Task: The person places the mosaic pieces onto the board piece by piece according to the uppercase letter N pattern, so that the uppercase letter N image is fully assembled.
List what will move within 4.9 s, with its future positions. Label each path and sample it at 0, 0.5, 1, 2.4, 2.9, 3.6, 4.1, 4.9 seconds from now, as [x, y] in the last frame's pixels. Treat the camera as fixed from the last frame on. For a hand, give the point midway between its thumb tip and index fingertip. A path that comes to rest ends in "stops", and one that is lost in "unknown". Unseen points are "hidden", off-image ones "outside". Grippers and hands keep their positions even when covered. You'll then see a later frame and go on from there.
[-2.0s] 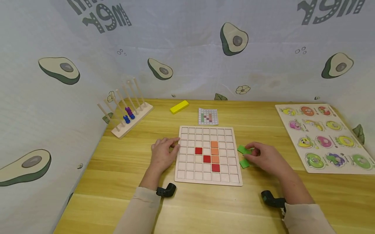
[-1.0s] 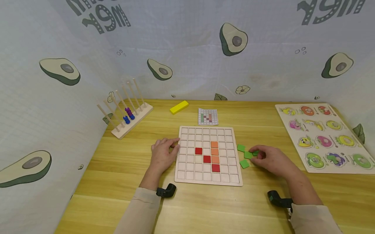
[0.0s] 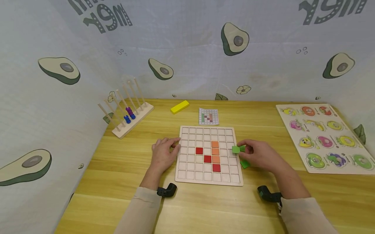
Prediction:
green square mosaic tile: [236, 150] [220, 148] [204, 146] [192, 143] stops
right hand: [245, 152] [229, 150] [214, 148] [208, 144] [222, 147] [242, 149] [252, 150] [252, 151]

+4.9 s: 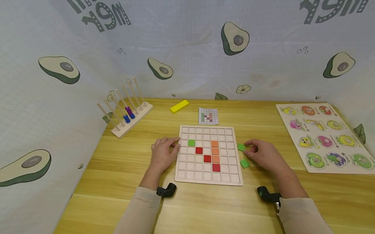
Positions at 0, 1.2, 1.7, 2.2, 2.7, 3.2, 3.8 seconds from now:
green square mosaic tile: [241, 148] [220, 147] [199, 150] [192, 150] stops
right hand: [252, 150] [230, 149] [209, 153] [201, 152] [202, 152] [224, 152] [252, 153]

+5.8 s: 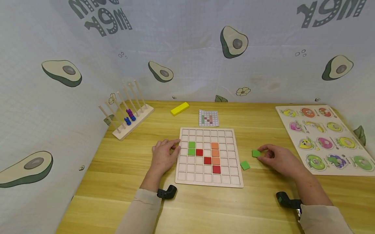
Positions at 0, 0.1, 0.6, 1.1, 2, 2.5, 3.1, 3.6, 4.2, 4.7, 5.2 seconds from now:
green square mosaic tile: [256, 153] [255, 153] [243, 153] [224, 154] [196, 159] [191, 159] stops
right hand: [266, 156] [265, 155] [252, 156] [233, 157] [205, 162] [200, 162] [211, 161] [236, 163] [251, 166] [254, 167] [256, 165]

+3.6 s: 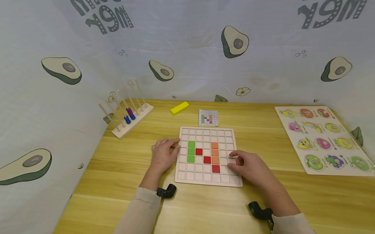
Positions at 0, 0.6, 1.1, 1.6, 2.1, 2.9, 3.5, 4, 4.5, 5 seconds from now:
green square mosaic tile: [244, 164] [244, 164] [246, 163] [247, 162] [247, 162] [234, 161] [212, 165] [196, 167] [191, 166] [191, 167]
right hand: [236, 162] [250, 166] [253, 166] [255, 164] [256, 165] [244, 164] [221, 168] [206, 171] [199, 170] [224, 160]

